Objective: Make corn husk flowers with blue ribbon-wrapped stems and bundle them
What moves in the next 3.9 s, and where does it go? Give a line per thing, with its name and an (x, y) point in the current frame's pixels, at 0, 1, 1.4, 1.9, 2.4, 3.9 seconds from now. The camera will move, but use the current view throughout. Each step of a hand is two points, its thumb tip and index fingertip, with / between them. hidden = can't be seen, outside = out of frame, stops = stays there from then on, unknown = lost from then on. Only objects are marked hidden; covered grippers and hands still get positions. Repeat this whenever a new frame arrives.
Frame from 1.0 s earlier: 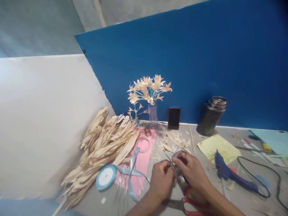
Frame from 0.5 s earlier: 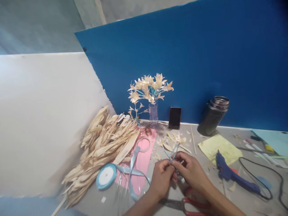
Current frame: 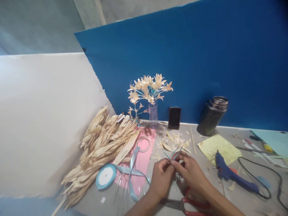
left hand: (175, 165)/(175, 171) (168, 162)/(172, 164) (169, 159)/(171, 163) (169, 158)/(169, 159) (169, 156)/(168, 160) (173, 159)/(170, 161)

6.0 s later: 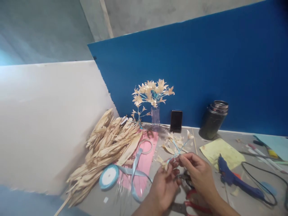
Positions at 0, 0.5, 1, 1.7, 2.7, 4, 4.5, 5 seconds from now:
corn husk flower sprig with blue stems: (177, 152) (173, 154) (171, 154) (170, 158) (179, 159) (168, 149) (162, 145) (165, 145)
corn husk flower with blue stem: hidden hidden hidden hidden hidden hidden (178, 160) (185, 153)
left hand: (173, 164)/(174, 160) (173, 156)/(173, 169) (172, 158)/(171, 160) (171, 161)/(168, 162) (181, 164)/(181, 169) (172, 154)/(171, 159) (167, 150)/(166, 155) (170, 152)/(170, 156)
right hand: (179, 156)/(180, 164) (175, 161)/(175, 170) (172, 163)/(172, 165) (171, 164)/(171, 167) (180, 162)/(180, 166) (171, 166)/(175, 172) (188, 149)/(192, 158) (184, 151)/(186, 158)

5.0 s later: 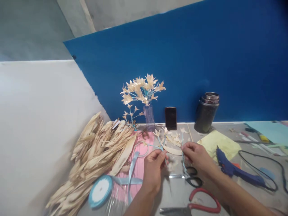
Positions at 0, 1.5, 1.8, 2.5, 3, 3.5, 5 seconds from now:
corn husk flower sprig with blue stems: (161, 145) (170, 152) stops
left hand: (167, 151)/(167, 156) (174, 162)/(174, 160) (175, 162)/(174, 161) (175, 159)/(170, 160) (172, 157)/(174, 159) (172, 157)/(171, 155) (172, 160)/(173, 167)
right hand: (182, 148)/(185, 155) (174, 156)/(177, 163) (173, 155)/(178, 163) (175, 156)/(179, 166) (175, 154)/(178, 165) (174, 158)/(174, 166) (177, 158)/(181, 167)

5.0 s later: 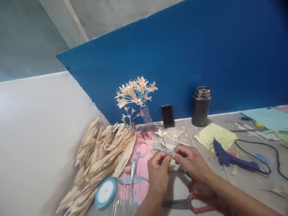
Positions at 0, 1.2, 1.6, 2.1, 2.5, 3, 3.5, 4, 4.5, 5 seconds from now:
corn husk flower sprig with blue stems: (166, 148) (164, 146) (164, 155) (164, 162) (164, 147) (160, 148) (161, 146) (161, 149) (159, 147) (157, 147)
left hand: (169, 156)/(170, 162) (167, 153)/(168, 160) (170, 163)/(167, 158) (174, 171)/(167, 167) (168, 154)/(167, 155) (168, 155)/(165, 156) (168, 152)/(165, 158) (169, 155)/(164, 156) (164, 153)/(161, 157) (165, 152)/(162, 157)
right hand: (173, 153)/(177, 161) (169, 156)/(172, 159) (169, 163)/(174, 172) (172, 171)/(175, 177) (170, 157)/(173, 161) (173, 153)/(170, 152) (171, 160)/(170, 166) (168, 160)/(172, 164) (170, 155)/(169, 163) (169, 160)/(170, 168)

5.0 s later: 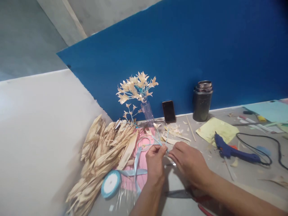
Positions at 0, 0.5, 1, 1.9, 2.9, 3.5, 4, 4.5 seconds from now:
corn husk flower sprig with blue stems: (159, 141) (164, 142) (166, 140) (169, 137) (174, 140) (172, 139) stops
left hand: (167, 145)/(164, 151) (170, 147)/(166, 152) (174, 150)/(172, 150) (174, 145)/(172, 149) (180, 148)/(178, 147) (177, 145)/(175, 143) (173, 145)/(173, 144) (173, 147)/(176, 149)
right hand: (172, 152)/(172, 160) (170, 159)/(175, 164) (175, 151)/(177, 157) (176, 150)/(179, 156) (175, 141)/(181, 142) (176, 140)/(176, 142) (175, 145)/(175, 151) (175, 148)/(178, 155)

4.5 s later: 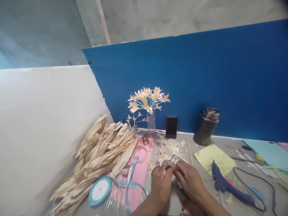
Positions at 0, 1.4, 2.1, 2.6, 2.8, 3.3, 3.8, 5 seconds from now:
corn husk flower sprig with blue stems: (171, 160) (168, 156) (163, 154) (162, 152) (161, 150) (164, 156) (165, 157) hidden
left hand: (171, 167)/(174, 171) (170, 165)/(172, 170) (169, 165)/(170, 170) (166, 162)/(168, 171) (170, 165)/(170, 169) (168, 165)/(171, 167) (168, 165)/(172, 167) unknown
right hand: (173, 169)/(175, 176) (171, 173)/(171, 177) (172, 172)/(169, 174) (171, 174)/(167, 177) (172, 171)/(169, 175) stops

